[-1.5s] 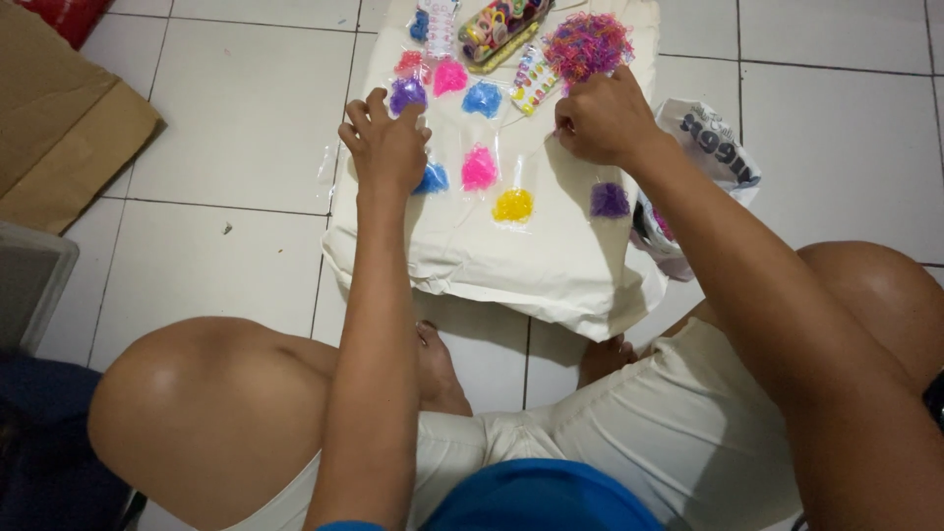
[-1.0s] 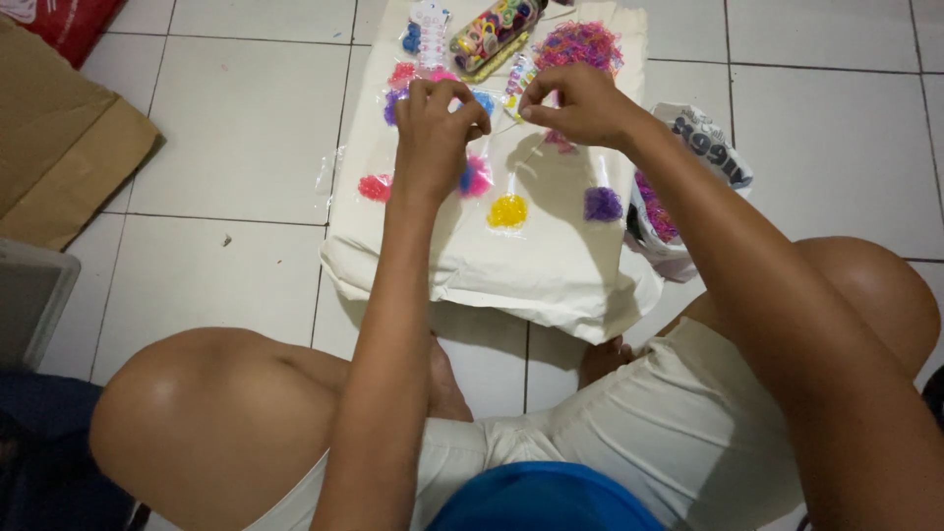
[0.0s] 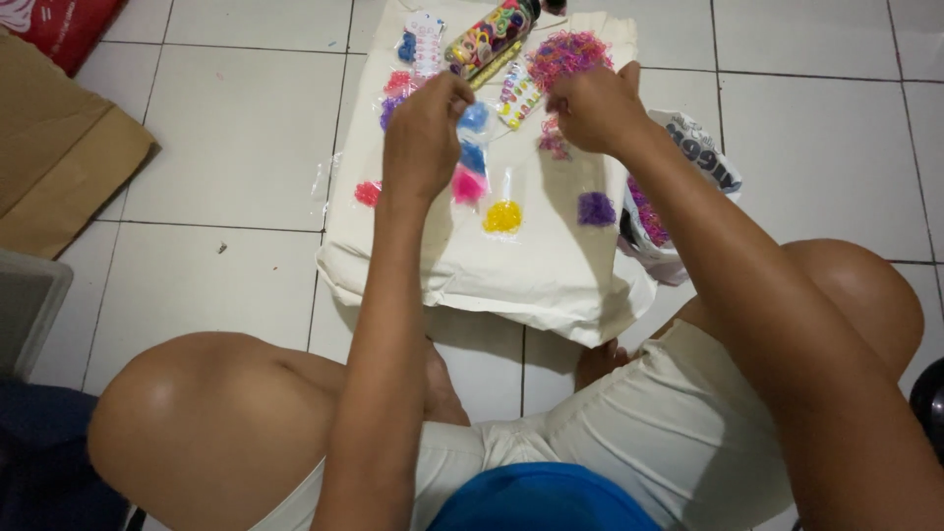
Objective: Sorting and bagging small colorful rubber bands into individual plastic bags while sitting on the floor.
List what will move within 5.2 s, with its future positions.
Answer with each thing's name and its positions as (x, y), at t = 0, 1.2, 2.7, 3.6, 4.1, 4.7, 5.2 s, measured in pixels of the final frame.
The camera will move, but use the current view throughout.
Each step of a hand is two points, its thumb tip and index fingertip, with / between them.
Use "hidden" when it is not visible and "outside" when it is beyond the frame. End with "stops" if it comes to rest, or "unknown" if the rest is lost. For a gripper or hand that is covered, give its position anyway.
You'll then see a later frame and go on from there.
small clear bag of darker blue rubber bands: (470, 155) (428, 185) (428, 185) (508, 149) (518, 146) (447, 171) (441, 184)
left hand: (463, 99)/(467, 102) (424, 138)/(417, 117) (395, 146)/(400, 121) (511, 104)/(516, 110) (516, 105)/(521, 108) (412, 130)/(423, 129) (410, 142)/(408, 119)
right hand: (569, 105)/(554, 117) (566, 149)/(582, 148) (586, 132)/(591, 139) (541, 104)/(543, 104) (545, 104)/(547, 103) (611, 140)/(591, 135) (560, 138)/(562, 135)

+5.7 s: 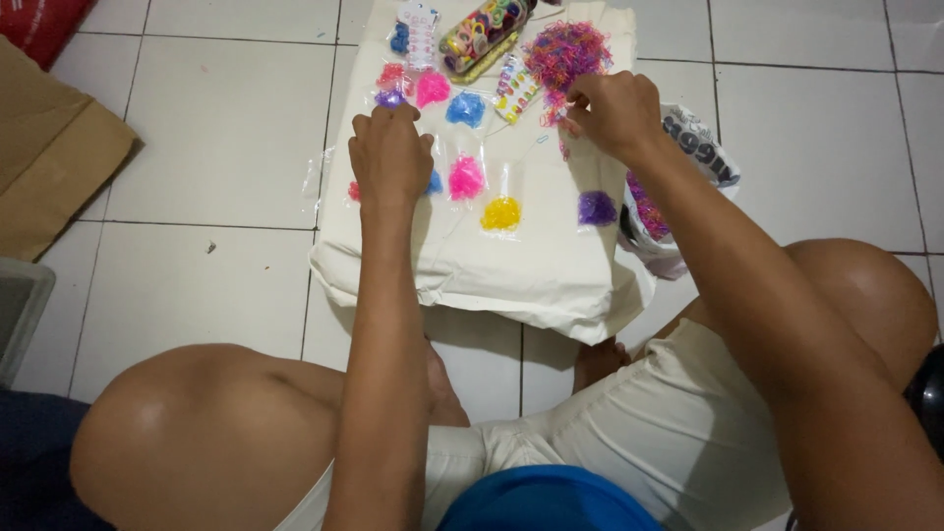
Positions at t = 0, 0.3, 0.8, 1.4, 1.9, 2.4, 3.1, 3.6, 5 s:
left hand: (422, 143)/(413, 118) (427, 144)/(417, 118) (430, 143)/(420, 114) (435, 141)/(425, 112) (435, 140)/(425, 111) (434, 140)/(424, 111) (444, 140)/(434, 110) (491, 158)/(501, 142) (388, 129)/(393, 130)
right hand: (575, 111)/(572, 97) (550, 132)/(545, 122) (565, 108)/(565, 112) (577, 131)/(587, 126) (575, 118)/(586, 116) (594, 128)/(594, 126) (576, 125)/(578, 125) (588, 117)/(590, 116) (603, 136)/(600, 135)

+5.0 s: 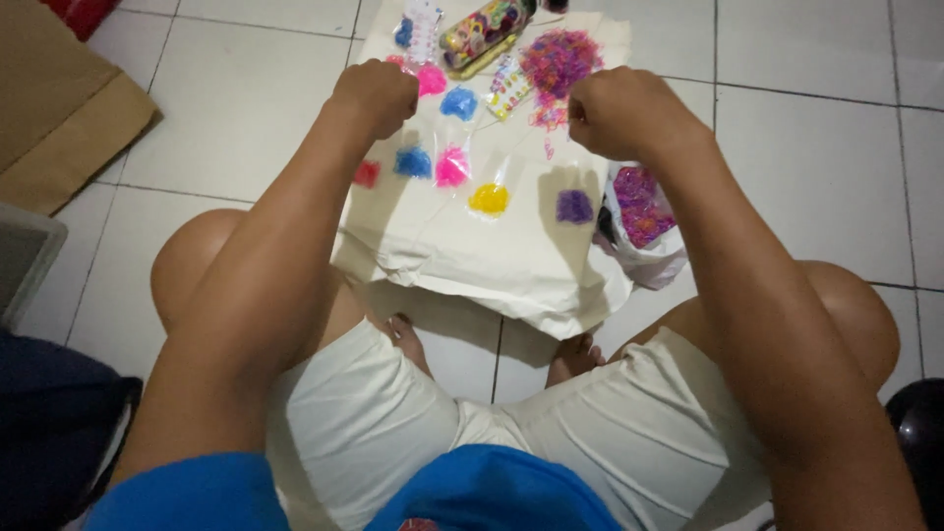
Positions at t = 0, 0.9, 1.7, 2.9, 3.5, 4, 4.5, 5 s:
small clear bag of darker blue rubber bands: (413, 162) (529, 158) (463, 159) (479, 153) (492, 155) (499, 157) (466, 120) (429, 137)
left hand: (394, 110)/(398, 112) (542, 112)/(534, 117) (462, 106)/(477, 113) (473, 118)/(482, 127) (503, 104)/(505, 114) (506, 104)/(508, 116) (450, 85)/(461, 82) (421, 92)/(425, 88)
right hand: (592, 127)/(590, 126) (584, 91)/(587, 97) (556, 157)/(544, 142) (537, 102)/(529, 99) (541, 108)/(533, 96) (543, 113)/(535, 100) (607, 123)/(577, 123) (572, 148)/(573, 143)

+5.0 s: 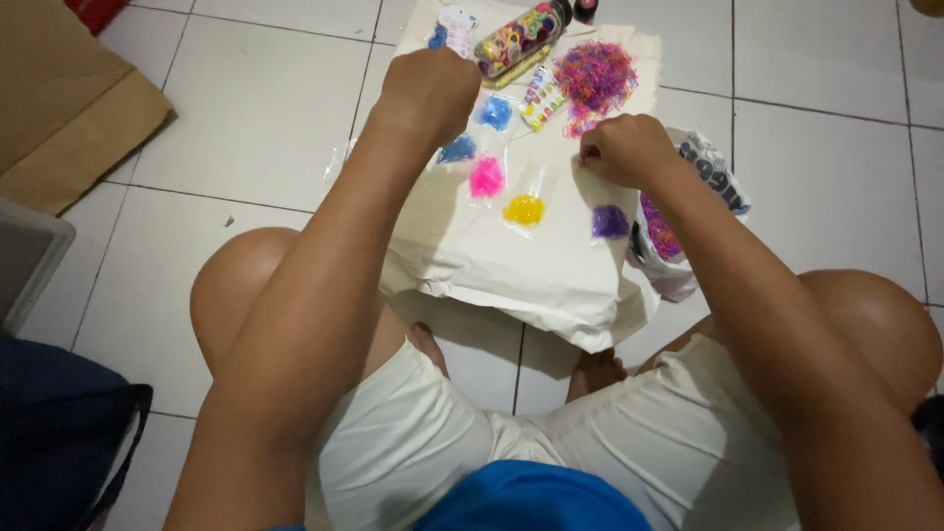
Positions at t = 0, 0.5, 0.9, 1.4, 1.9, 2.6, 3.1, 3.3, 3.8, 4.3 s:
small clear bag of darker blue rubber bands: (457, 149) (454, 158) (454, 158) (448, 163) (454, 168) (464, 190) stops
small clear bag of dark purple rubber bands: (609, 221) (609, 221) (609, 221) (609, 221) (609, 221) (609, 221) (612, 219) (588, 193) (577, 166) (576, 169)
left hand: (444, 100)/(447, 97) (436, 110)/(443, 110) (435, 113)/(443, 114) (438, 116)/(440, 117) (447, 129)/(455, 133) (462, 137)/(471, 121) (474, 149)/(481, 131) (539, 158)/(554, 132) (577, 146)/(583, 120) (576, 139)/(579, 133)
right hand: (589, 160)/(590, 155) (628, 113)/(610, 107) (607, 145)/(605, 145) (601, 150)/(600, 143) (585, 136)/(582, 143) (607, 151)/(607, 150) (615, 186)/(607, 174) (604, 176)/(596, 166) (613, 143)/(606, 133) (603, 121)/(608, 117)

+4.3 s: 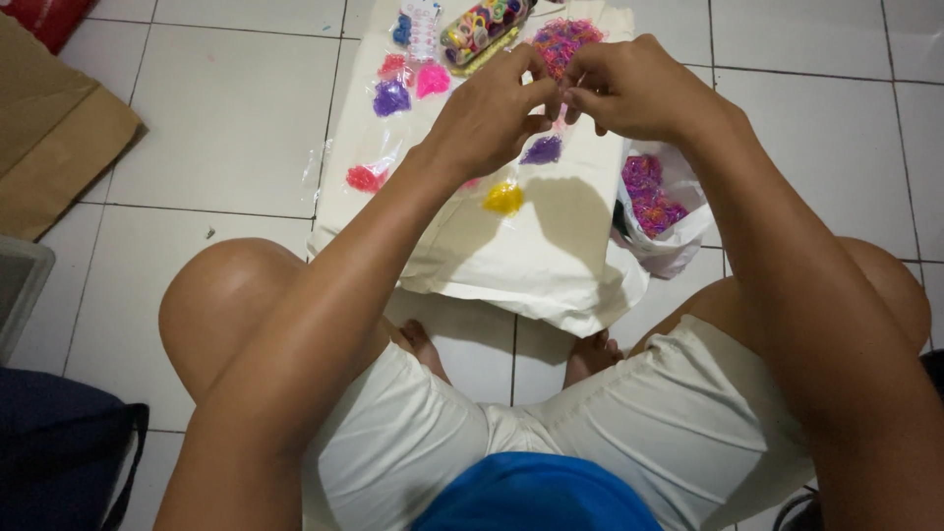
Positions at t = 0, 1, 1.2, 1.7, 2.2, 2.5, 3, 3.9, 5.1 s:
small clear bag of dark purple rubber bands: (543, 150) (562, 171) (569, 180) (579, 180) stops
left hand: (544, 120)/(546, 114) (527, 129)/(551, 73) (493, 144)/(509, 110) (506, 154)/(527, 136) (511, 149)/(514, 149) (522, 140)/(523, 141) (516, 135)/(513, 135) (460, 149)/(459, 146) (497, 149)/(497, 133)
right hand: (571, 99)/(575, 95) (589, 129)/(586, 129) (577, 138)/(589, 144) (565, 136)/(560, 133) (563, 150)/(559, 149) (540, 141)/(546, 138) (556, 128)/(557, 124) (590, 101)/(575, 91) (558, 120)/(563, 116)

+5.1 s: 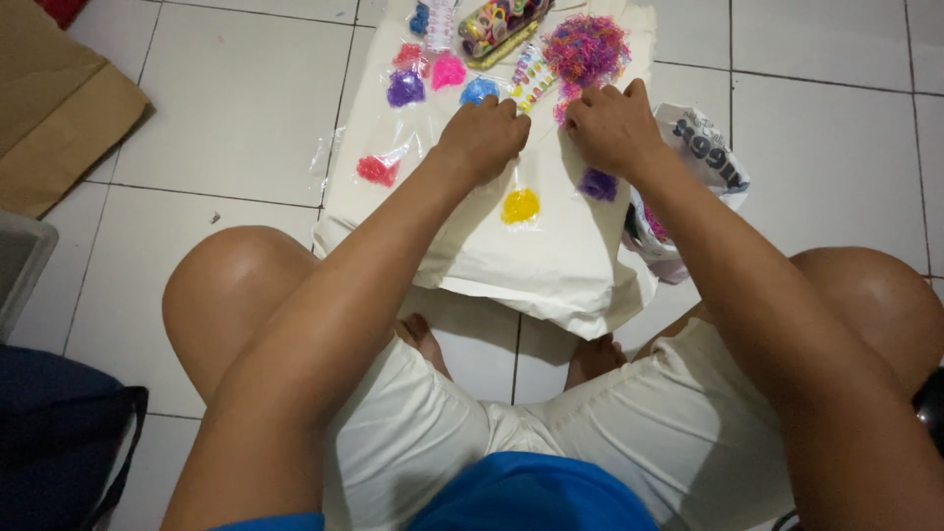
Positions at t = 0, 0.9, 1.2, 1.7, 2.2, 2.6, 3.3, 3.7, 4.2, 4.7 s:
small clear bag of yellow rubber bands: (519, 205) (537, 192) (536, 184) (536, 180) (533, 182) (530, 188) stops
left hand: (509, 147)/(510, 131) (521, 135)/(523, 138) (526, 132)/(535, 130) (528, 129)/(529, 143) (522, 129)/(532, 138) (507, 138)/(520, 147) (491, 142)/(516, 141) (427, 118)/(431, 113) (389, 110)/(390, 106) (376, 105)/(376, 105)
right hand: (572, 121)/(577, 117) (580, 122)/(574, 109) (575, 120)/(569, 106) (568, 131)/(564, 119) (592, 130)/(589, 118) (584, 128)/(582, 126) (575, 127)/(581, 130) stops

